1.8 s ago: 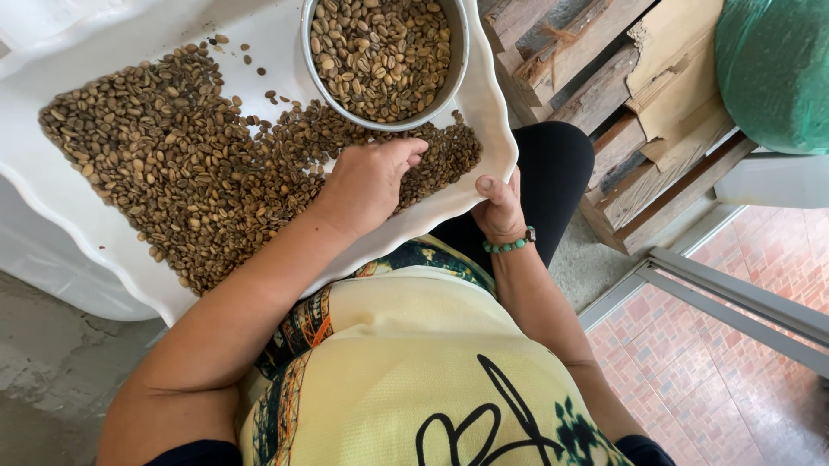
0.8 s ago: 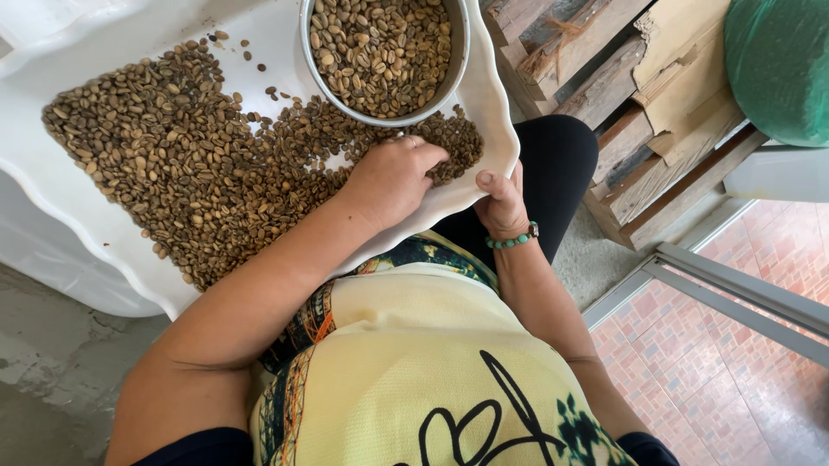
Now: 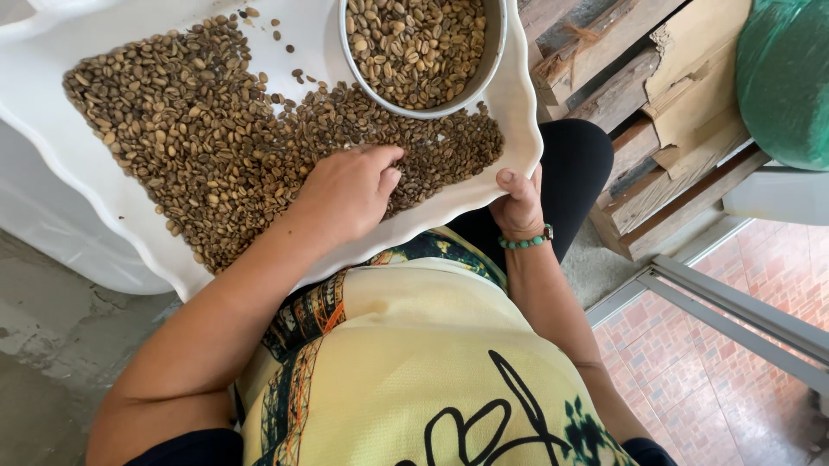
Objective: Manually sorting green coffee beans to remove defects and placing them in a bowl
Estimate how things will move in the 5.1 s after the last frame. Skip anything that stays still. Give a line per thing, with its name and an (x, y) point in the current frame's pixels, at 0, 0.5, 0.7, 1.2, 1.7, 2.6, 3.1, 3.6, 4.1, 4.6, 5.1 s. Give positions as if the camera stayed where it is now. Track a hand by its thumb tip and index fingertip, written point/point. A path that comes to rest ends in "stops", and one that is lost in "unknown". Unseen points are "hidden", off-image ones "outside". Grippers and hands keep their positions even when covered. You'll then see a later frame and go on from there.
left hand: (398, 172)/(404, 160) (395, 141)/(413, 160) (394, 139)/(412, 160) (386, 135)/(409, 158) (377, 122)/(398, 145) (346, 109)/(372, 124) (325, 94)/(363, 121) (321, 89)/(346, 137) (321, 90)/(370, 120) (313, 86)/(374, 120) (311, 82)/(378, 117)
right hand: (498, 170)/(497, 123) (500, 166)/(499, 122) (508, 159)/(505, 118) (478, 179)/(481, 167) (403, 184)/(395, 164) (397, 176)/(386, 126) (458, 152)/(469, 134) (413, 161)/(401, 136) (398, 163)/(378, 144) (385, 158)/(365, 135) (383, 166)/(367, 155)

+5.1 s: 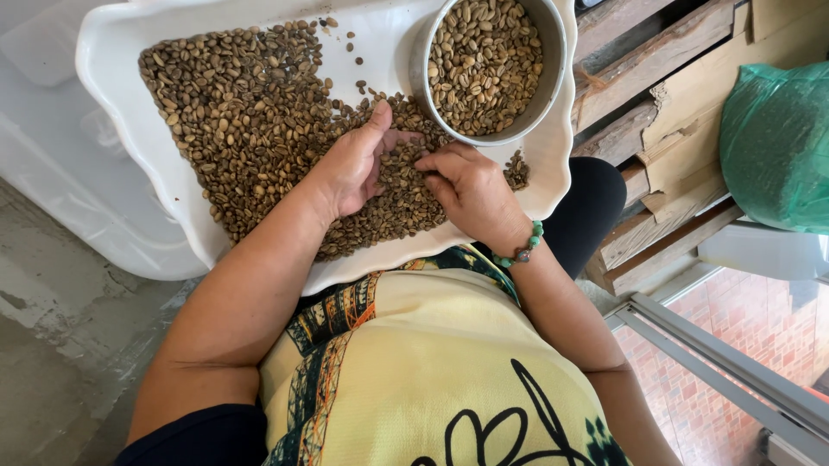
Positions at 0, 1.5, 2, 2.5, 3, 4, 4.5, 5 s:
left hand: (393, 92)/(433, 132) (387, 97)/(425, 137) (389, 93)/(435, 137) (380, 98)/(424, 139) (395, 93)/(432, 140) (383, 97)/(418, 140) (386, 90)/(428, 137) (395, 85)/(428, 137)
right hand: (430, 178)/(417, 166) (470, 183)/(462, 173) (466, 182)/(455, 175) (449, 186)/(445, 174) (447, 189)/(448, 181) (492, 176)/(480, 173) (441, 178)/(443, 172) (459, 180)/(454, 179)

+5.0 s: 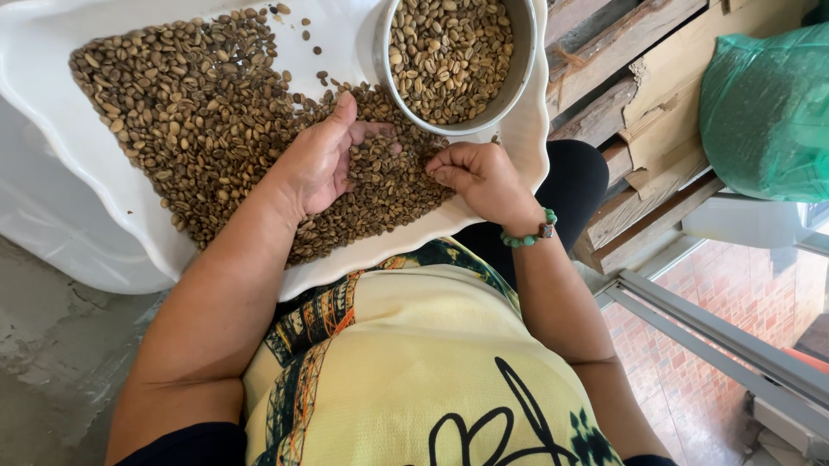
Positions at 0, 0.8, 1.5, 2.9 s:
left hand: (353, 78)/(396, 131) (361, 83)/(397, 134) (346, 97)/(388, 129) (345, 94)/(388, 128)
right hand: (434, 173)/(428, 173) (454, 192)/(459, 191) (445, 183)/(435, 180) (494, 165)/(490, 172)

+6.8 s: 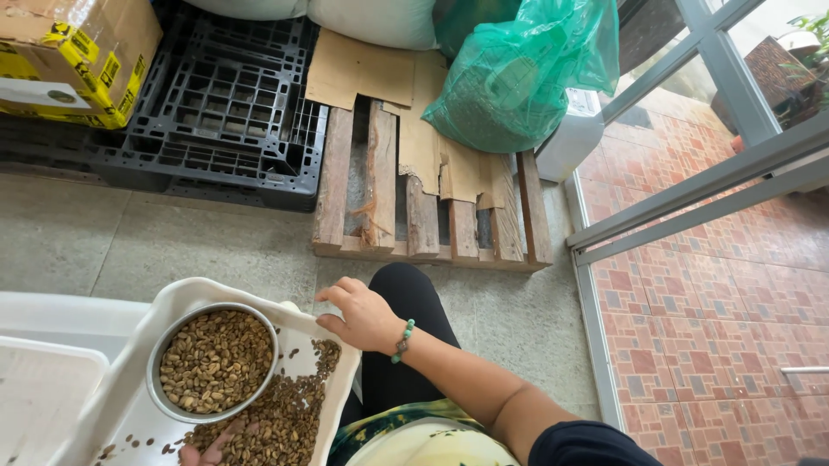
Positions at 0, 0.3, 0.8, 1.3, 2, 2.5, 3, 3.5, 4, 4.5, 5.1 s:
white scalloped plastic tray: (194, 434) (178, 444) (153, 458) outside outside outside outside outside outside stops
pile of loose coffee beans: (253, 443) (253, 443) outside outside outside outside outside outside outside outside outside
left hand: (189, 442)/(223, 422) (187, 450)/(222, 429) (198, 437)/(207, 415) (294, 388)/(281, 358) (323, 373)/(323, 357) (264, 442)/(265, 425) (246, 460)/(241, 427) outside/(213, 443) outside/(205, 436) stops
right hand: (320, 320)/(322, 300) (315, 327)/(320, 315) (304, 318)/(306, 311) (302, 325)/(309, 318) (305, 331)/(312, 325) (310, 331)/(322, 324) (313, 334)/(322, 327) (323, 335)/(324, 328) (268, 416)/(262, 415) (266, 405)/(268, 403) (275, 396)/(286, 404)

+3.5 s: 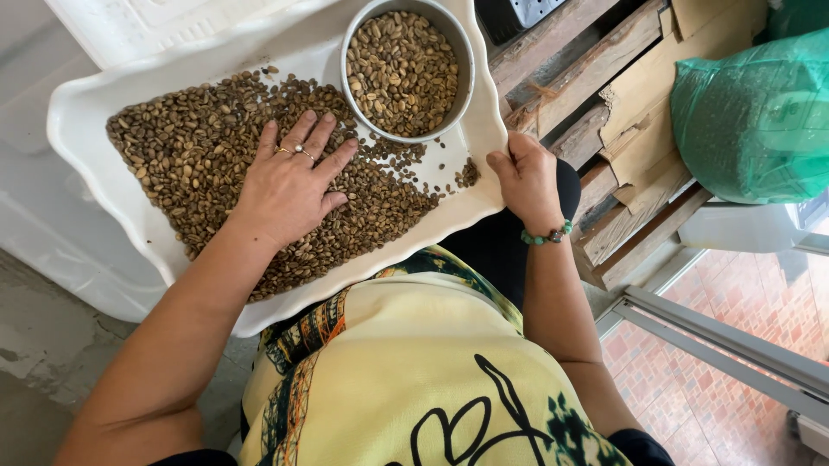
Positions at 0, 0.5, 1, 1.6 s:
right hand: (494, 154)/(500, 150) (413, 170)/(409, 165) (404, 158)/(404, 159) (435, 161)/(439, 177)

